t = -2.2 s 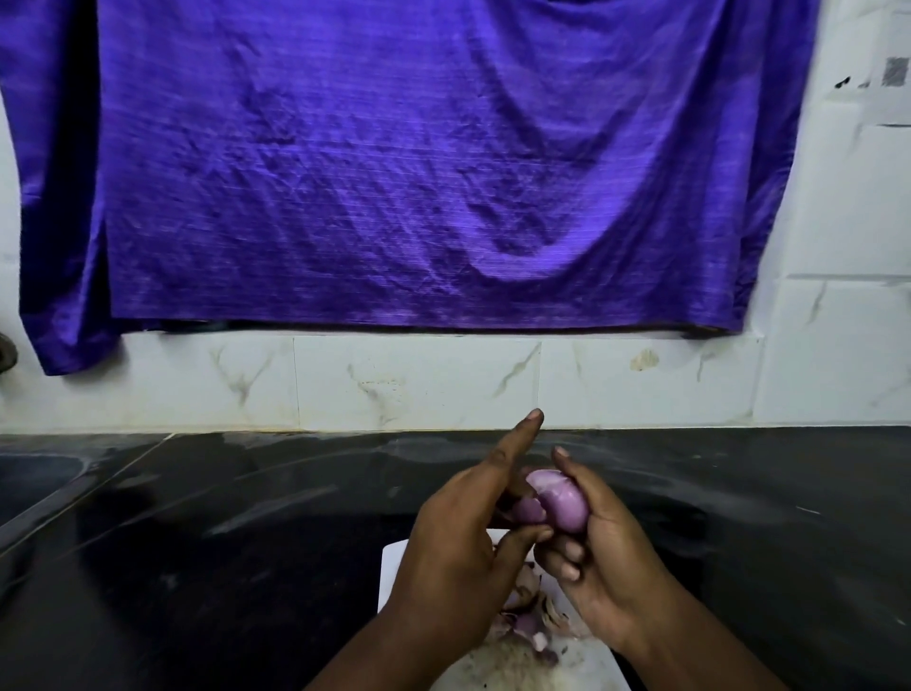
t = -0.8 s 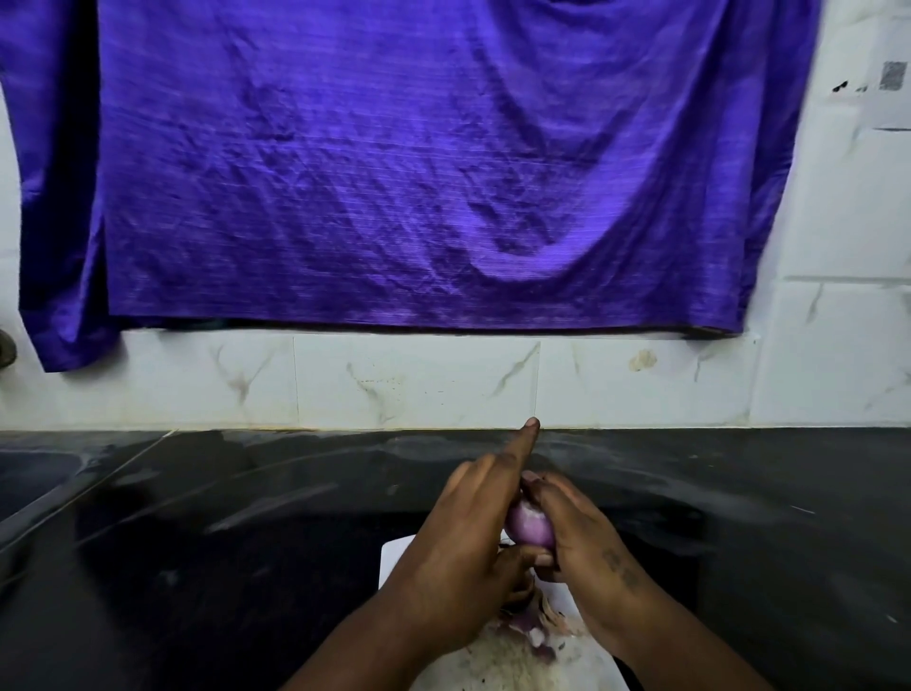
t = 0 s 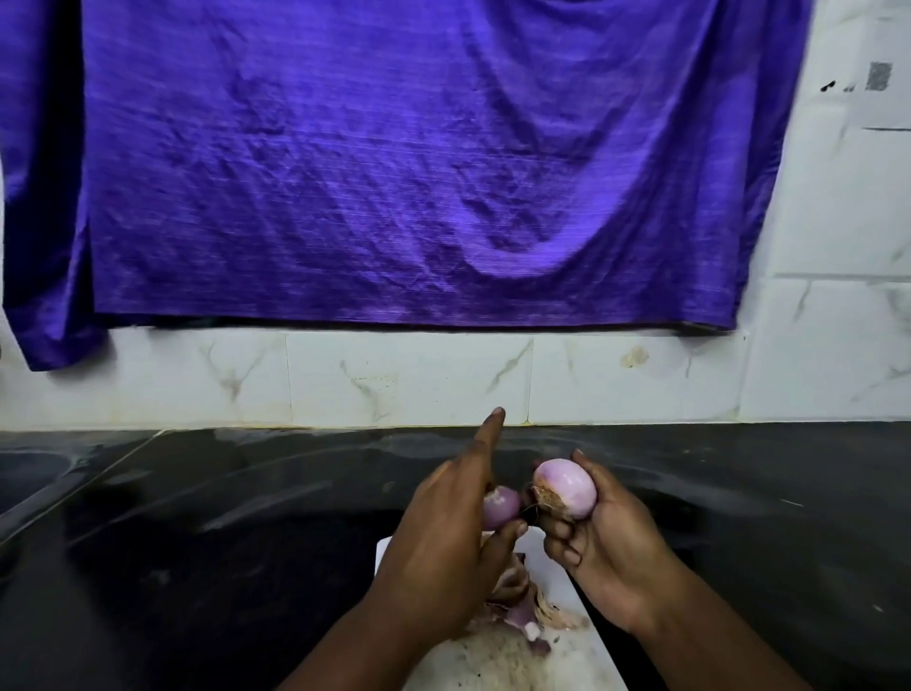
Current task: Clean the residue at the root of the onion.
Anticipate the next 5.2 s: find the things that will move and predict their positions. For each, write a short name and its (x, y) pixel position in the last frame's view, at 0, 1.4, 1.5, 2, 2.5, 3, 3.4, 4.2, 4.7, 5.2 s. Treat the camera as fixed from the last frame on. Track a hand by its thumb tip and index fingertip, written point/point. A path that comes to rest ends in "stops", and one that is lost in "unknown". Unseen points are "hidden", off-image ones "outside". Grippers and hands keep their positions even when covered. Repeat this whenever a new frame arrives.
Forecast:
peeled red onion: (564, 490) (533, 497) (532, 500) (535, 493) (532, 504) (538, 497) (541, 493) (522, 489) (519, 496) (525, 490)
purple outer onion skin: (500, 507) (507, 573) stops
left hand: (523, 523)/(502, 412) (532, 497)/(521, 417) (522, 495)/(527, 423) (539, 505)/(535, 477) (512, 482)/(511, 496) (516, 492)/(518, 493) (524, 506)/(534, 508) (481, 462)/(509, 499) (495, 478)/(484, 522) (493, 474)/(497, 519)
right hand: (563, 459)/(529, 483) (557, 442)/(485, 459) (557, 444)/(479, 465) (556, 439)/(486, 475) (526, 447)/(497, 511) (540, 454)/(511, 498) (530, 453)/(523, 496) (512, 476)/(501, 453) (517, 472)/(499, 460) (530, 463)/(505, 455)

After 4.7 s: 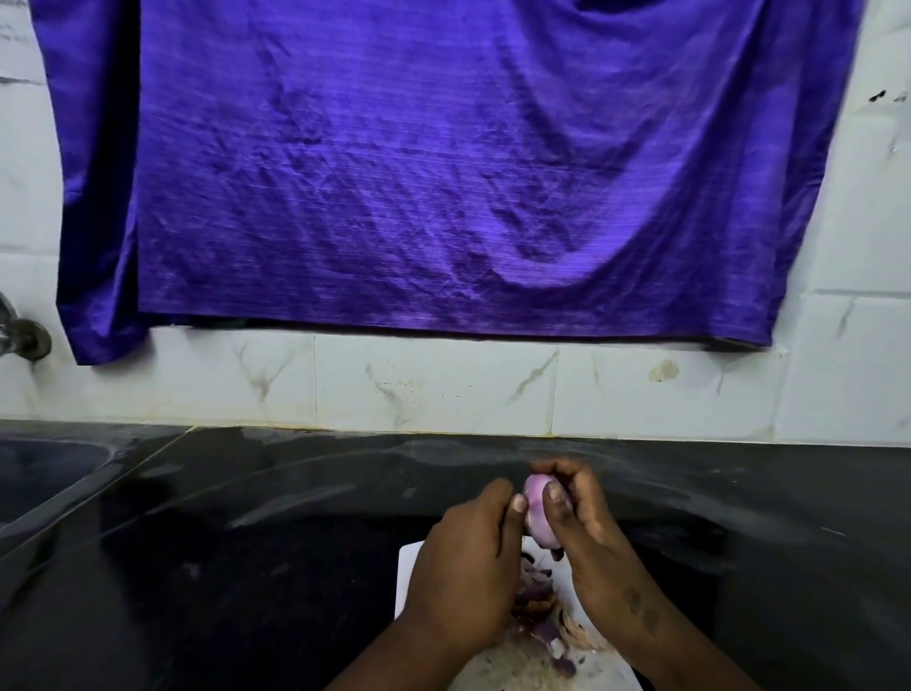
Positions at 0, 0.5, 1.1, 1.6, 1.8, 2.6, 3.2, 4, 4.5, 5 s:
peeled red onion: (547, 510) (554, 504) (555, 499) (561, 502) (587, 499) (571, 508) (567, 530) (577, 526) (574, 531) (574, 546)
left hand: (523, 491)/(510, 535) (521, 486)/(526, 533) (550, 508)/(534, 535) (548, 499)/(566, 542) (527, 479)/(526, 523) (555, 529)/(554, 488) (553, 530)/(562, 514) (571, 544)/(572, 507) (554, 535)/(565, 521) (554, 533)/(567, 531)
right hand: (546, 486)/(526, 472) (559, 477)/(534, 467) (575, 467)/(542, 456) (566, 476)/(534, 468) (596, 462)/(546, 468) (582, 463)/(529, 505) (574, 459)/(542, 537) (569, 476)/(559, 537) (556, 482)/(551, 512) (524, 520)/(522, 529)

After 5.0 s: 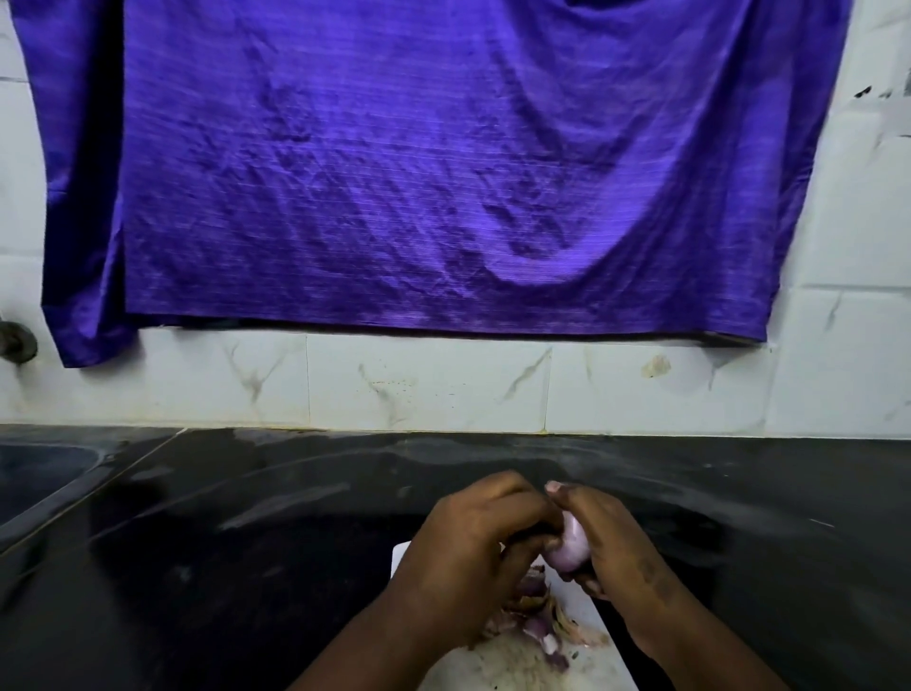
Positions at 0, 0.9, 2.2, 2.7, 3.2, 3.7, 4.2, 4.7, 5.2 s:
peeled red onion: (567, 541) (570, 523) (565, 527) (570, 523) (568, 542) (587, 506) (554, 489) (549, 486) (553, 468)
left hand: (546, 529)/(559, 527) (553, 531)/(549, 529) (549, 537)/(546, 545) (546, 514)/(565, 484) (539, 525)/(545, 529) (545, 522)/(537, 555) (527, 502)/(527, 450) (519, 498)/(525, 487) (533, 515)/(545, 516)
right hand: (516, 516)/(515, 526) (564, 464)/(557, 538) (550, 478)/(534, 506) (551, 475)/(543, 497) (545, 492)/(570, 531) (597, 460)/(565, 497) (555, 480)/(536, 443) (547, 492)/(534, 448) (547, 473)/(548, 432)

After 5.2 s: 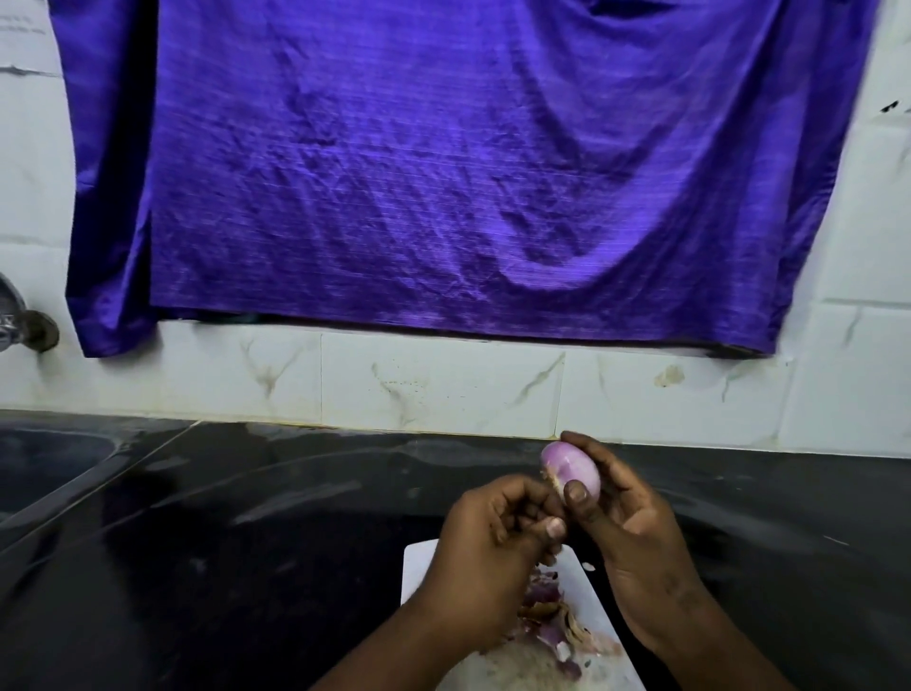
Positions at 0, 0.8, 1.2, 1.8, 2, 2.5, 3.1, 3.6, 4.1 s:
peeled red onion: (571, 474) (560, 482) (587, 473) (556, 513) (555, 514) (565, 508) (554, 520) (553, 499) (555, 507)
left hand: (549, 521)/(562, 522) (530, 482)/(547, 512) (544, 487)/(520, 533) (540, 504)/(547, 484) (527, 500)/(541, 492) (547, 495)/(548, 466) (529, 487)/(511, 526) (516, 475)/(531, 514) (522, 475)/(517, 519)
right hand: (564, 480)/(565, 439) (565, 490)/(555, 441) (571, 507)/(601, 442) (536, 544)/(543, 470) (528, 548)/(536, 469) (559, 503)/(537, 472) (562, 491)/(524, 494) (517, 543)/(543, 459) (556, 502)/(536, 473)

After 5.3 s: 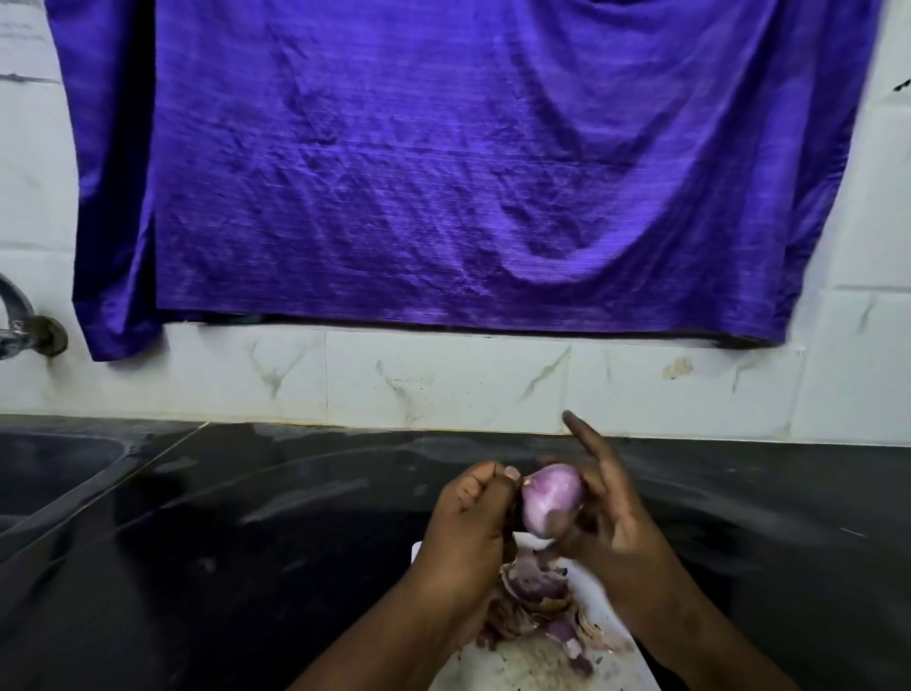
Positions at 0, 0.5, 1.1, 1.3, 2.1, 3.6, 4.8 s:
peeled red onion: (552, 500) (576, 490) (582, 504) (583, 499) (589, 509) (582, 502) (513, 510)
left hand: (516, 479)/(529, 508) (534, 478)/(536, 517) (561, 494)/(587, 520) (565, 498)/(571, 535) (559, 514)/(565, 500) (551, 508)/(551, 510) (536, 524)/(528, 483)
right hand: (544, 518)/(551, 433) (551, 484)/(546, 462) (584, 468)/(554, 475) (570, 466)/(558, 494) (599, 465)/(558, 483) (580, 461)/(558, 484) (548, 505)/(537, 496)

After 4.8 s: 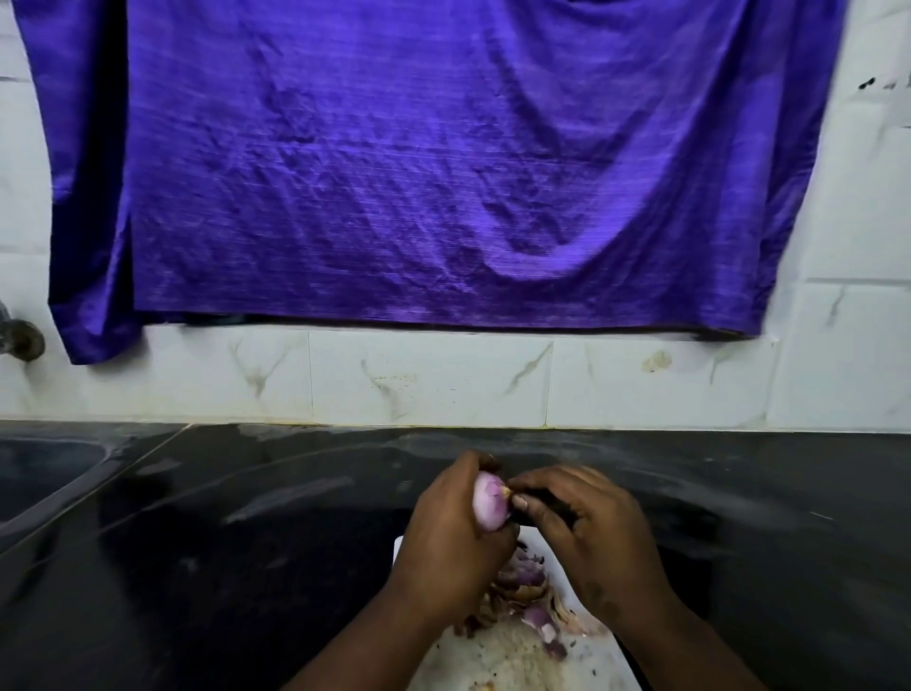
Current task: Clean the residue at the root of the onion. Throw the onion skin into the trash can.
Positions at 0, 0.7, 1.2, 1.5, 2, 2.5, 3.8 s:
peeled red onion: (490, 502) (510, 495) (496, 494) (494, 491) (501, 481) (478, 483) hidden
left hand: (512, 515)/(504, 475) (494, 460)/(525, 485) (491, 461)/(505, 471) (496, 467)/(503, 461) (512, 476)/(511, 437) (472, 445)/(484, 479) (489, 453)/(497, 506)
right hand: (523, 496)/(512, 488) (544, 487)/(540, 486) (533, 493)/(521, 485) (527, 499)/(523, 497) (531, 491)/(528, 502) (498, 508)/(500, 517) (523, 557)/(538, 568)

